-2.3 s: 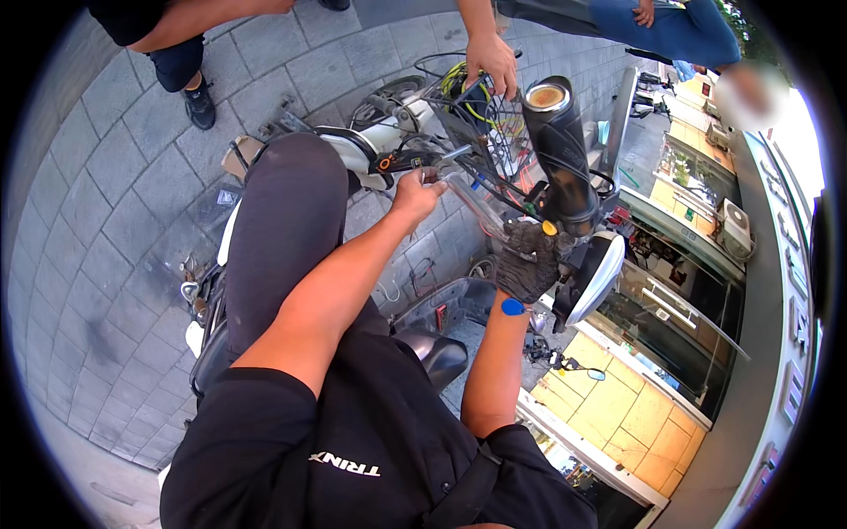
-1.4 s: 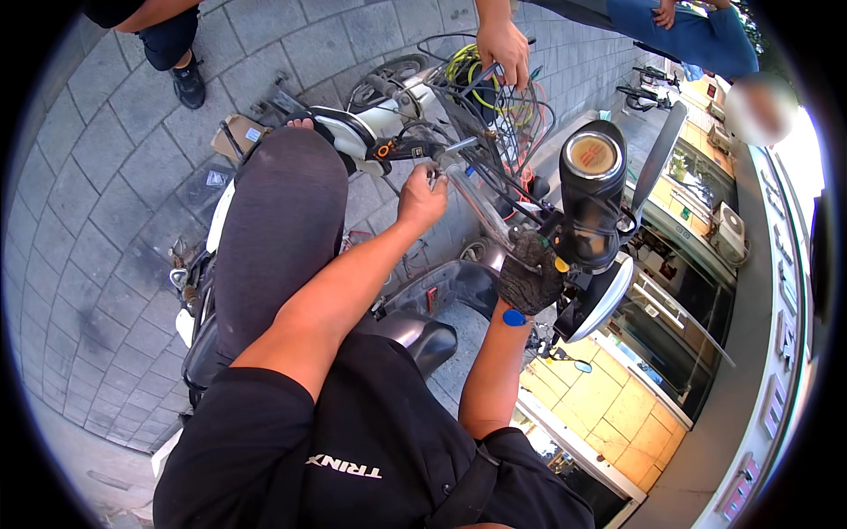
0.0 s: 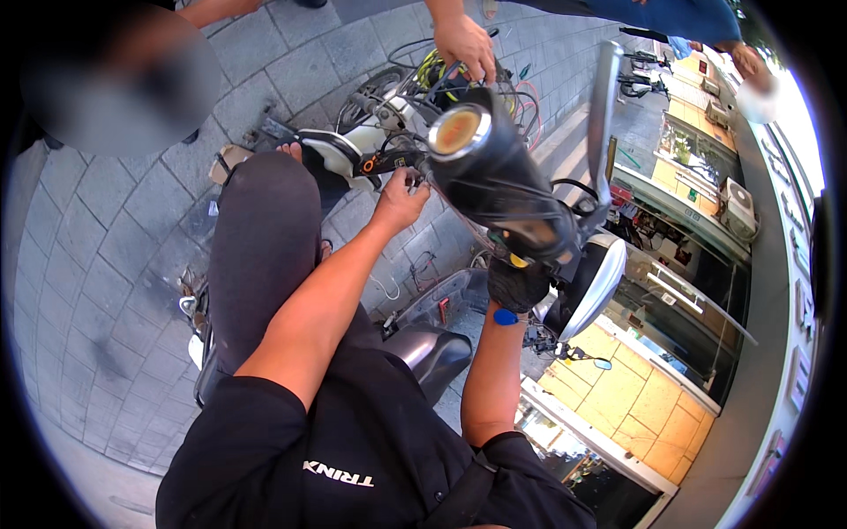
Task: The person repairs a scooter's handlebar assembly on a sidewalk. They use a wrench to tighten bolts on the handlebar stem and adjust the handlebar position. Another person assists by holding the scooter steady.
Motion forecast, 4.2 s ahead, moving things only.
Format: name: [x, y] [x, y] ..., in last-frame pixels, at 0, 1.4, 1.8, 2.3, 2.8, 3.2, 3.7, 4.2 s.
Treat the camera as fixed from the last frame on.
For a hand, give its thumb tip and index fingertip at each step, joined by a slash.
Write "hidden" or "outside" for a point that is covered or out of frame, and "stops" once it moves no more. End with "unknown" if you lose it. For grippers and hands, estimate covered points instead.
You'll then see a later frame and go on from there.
scooter handlebar assembly with silver headlight pod: [592, 284] [549, 289] [564, 271] [561, 267] [544, 238] [559, 240] [568, 234] [559, 249]
left hand: [423, 189]/[417, 182] [681, 64]/[662, 81] [334, 213]/[309, 265] [600, 14]/[576, 19] [301, 39]/[309, 94] [511, 2]/[490, 8] [418, 40]/[413, 23] [622, 11]/[608, 5]
right hand: [530, 257]/[535, 228] [464, 359]/[469, 348] [576, 288]/[583, 277] [531, 325]/[536, 315] [571, 287]/[574, 276] [547, 309]/[552, 298] [570, 290]/[572, 283] [515, 340]/[524, 333]

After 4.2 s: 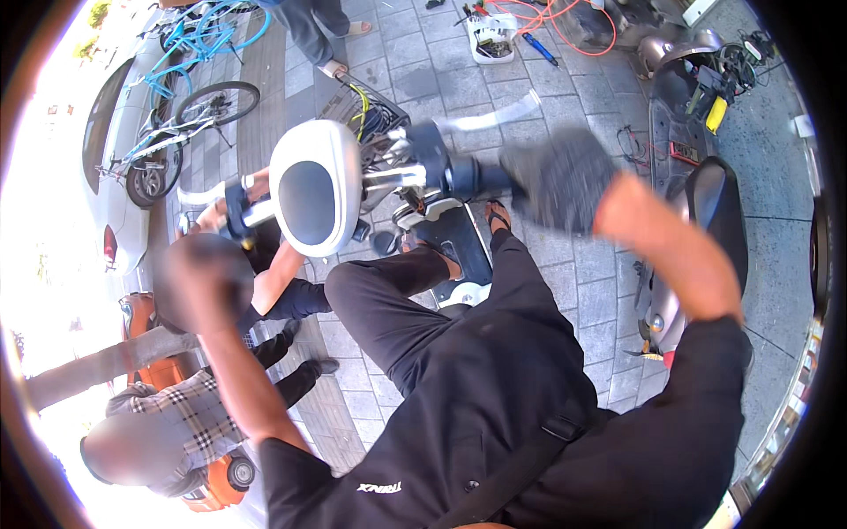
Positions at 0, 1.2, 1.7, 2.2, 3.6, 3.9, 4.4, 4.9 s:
scooter handlebar assembly with silver headlight pod: [315, 188] [324, 186] [292, 199] [290, 195] [302, 185] [325, 257] [345, 289] [414, 173]
left hand: [198, 208]/[202, 198] [243, 255]/[228, 234] [227, 295]/[222, 288] [240, 260]/[227, 243] [306, 246]/[295, 236] [368, 182]/[375, 182] [387, 201]/[390, 200] [314, 230]/[320, 204]
right hand: [524, 183]/[526, 161] [518, 164]/[515, 145] [479, 94]/[465, 83] [425, 158]/[421, 150] [402, 165]/[390, 158] [393, 174]/[383, 173] [384, 189]/[374, 181] [411, 167]/[409, 158]

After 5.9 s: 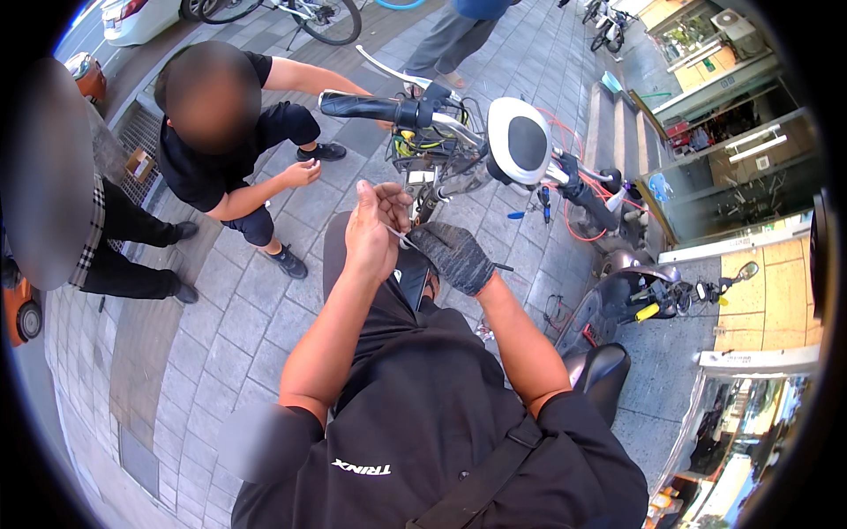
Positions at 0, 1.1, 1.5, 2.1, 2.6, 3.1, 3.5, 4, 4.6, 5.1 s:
silver L-shaped hex wrench: [401, 237] [434, 158] [439, 159] [446, 161] [419, 148] [381, 152] [362, 155] [405, 141] [388, 219] [386, 198]
left hand: [358, 183]/[400, 190] [398, 140]/[411, 141] [401, 142]/[416, 143] [404, 142]/[418, 144] [407, 138]/[421, 137] [410, 142]/[428, 140] [406, 185]/[422, 186] [402, 154]/[404, 153] [370, 233]/[376, 236] [372, 219]/[386, 224]
right hand: [416, 252]/[411, 238] [471, 179]/[470, 167] [479, 177]/[477, 165] [487, 176]/[481, 166] [435, 173]/[438, 152] [390, 172]/[393, 146] [345, 181]/[347, 167] [423, 202]/[424, 190] [399, 207]/[387, 199] [394, 172]/[383, 173]

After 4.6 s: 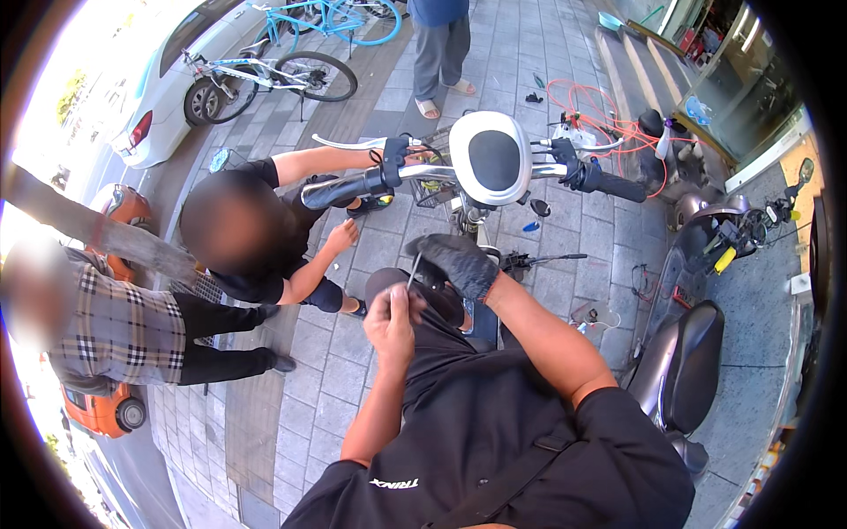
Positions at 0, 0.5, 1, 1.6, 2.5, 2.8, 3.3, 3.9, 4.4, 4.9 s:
scooter handlebar assembly with silver headlight pod: [490, 157] [490, 157] [490, 157] [490, 157] [489, 158] [491, 160] [484, 164] [488, 171] [479, 173] [471, 167]
silver L-shaped hex wrench: [413, 271] [406, 252] [405, 234] [400, 237] [441, 301] [491, 293] [632, 147] [618, 150] [611, 147] [604, 139]
left hand: [398, 290]/[407, 289] [399, 276]/[415, 274] [404, 276]/[416, 275] [384, 273]/[414, 286] [386, 184]/[374, 137] [400, 190]/[392, 148] [402, 198]/[397, 148] [416, 203]/[416, 159] [421, 205]/[422, 161] [416, 191]/[441, 154]
right hand: [419, 257]/[408, 252] [404, 227]/[396, 230] [404, 230]/[396, 231] [395, 227]/[399, 231] [432, 293]/[431, 288] [485, 287]/[484, 287] [635, 154]/[638, 146] [618, 155]/[621, 154] [608, 156]/[613, 157] [604, 152]/[608, 155]

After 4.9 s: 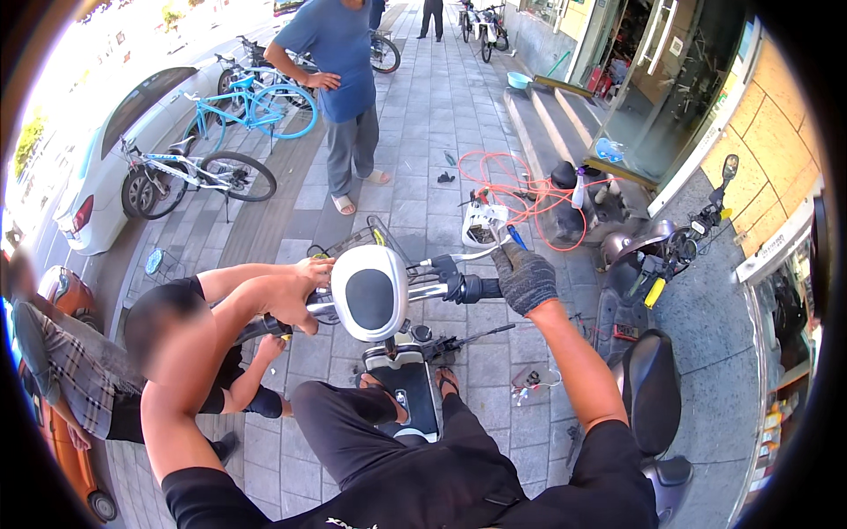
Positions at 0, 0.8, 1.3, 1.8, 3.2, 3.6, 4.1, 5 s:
scooter handlebar assembly with silver headlight pod: [369, 292] [401, 286] [405, 274] [378, 279] [314, 287] [332, 286] [362, 281] [349, 283]
silver L-shaped hex wrench: [498, 238] [510, 240] [528, 239] [521, 236] hidden hidden [504, 217] hidden
left hand: [318, 325]/[338, 286] [328, 327]/[326, 304] [342, 329]/[344, 305] [307, 316]/[304, 298] [348, 309]/[351, 299] [351, 310]/[349, 297] [323, 328]/[330, 318] [254, 393]/[262, 374]
right hand: [498, 253]/[505, 252] [513, 250]/[517, 245] [527, 260]/[531, 248] [519, 243]/[525, 234] [386, 270]/[385, 260] [400, 271]/[393, 269] [498, 228]/[510, 218] [472, 204]/[482, 210]

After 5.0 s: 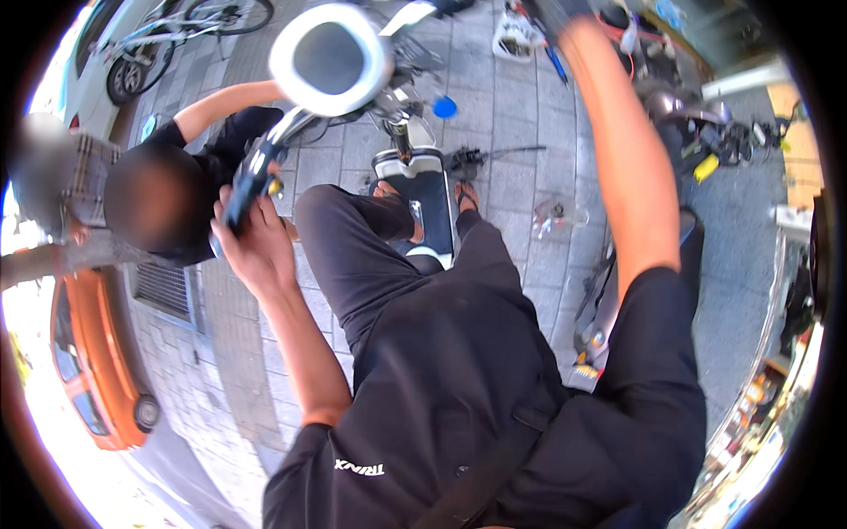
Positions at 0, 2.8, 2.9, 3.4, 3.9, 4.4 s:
scooter handlebar assembly with silver headlight pod: [331, 61] [332, 58] [321, 61] [315, 62] [346, 52] [437, 25]
silver L-shaped hex wrench: hidden hidden hidden hidden [578, 116] [646, 50]
left hand: [214, 225]/[223, 197] [189, 157]/[188, 136] [184, 188]/[191, 172] [163, 165]/[178, 157] [148, 143]/[166, 132] [391, 95]/[390, 84]
right hand: outside [585, 69]/[570, 78] outside/[537, 11] [572, 62]/[563, 42] [586, 53]/[572, 47] [613, 37]/[604, 45]

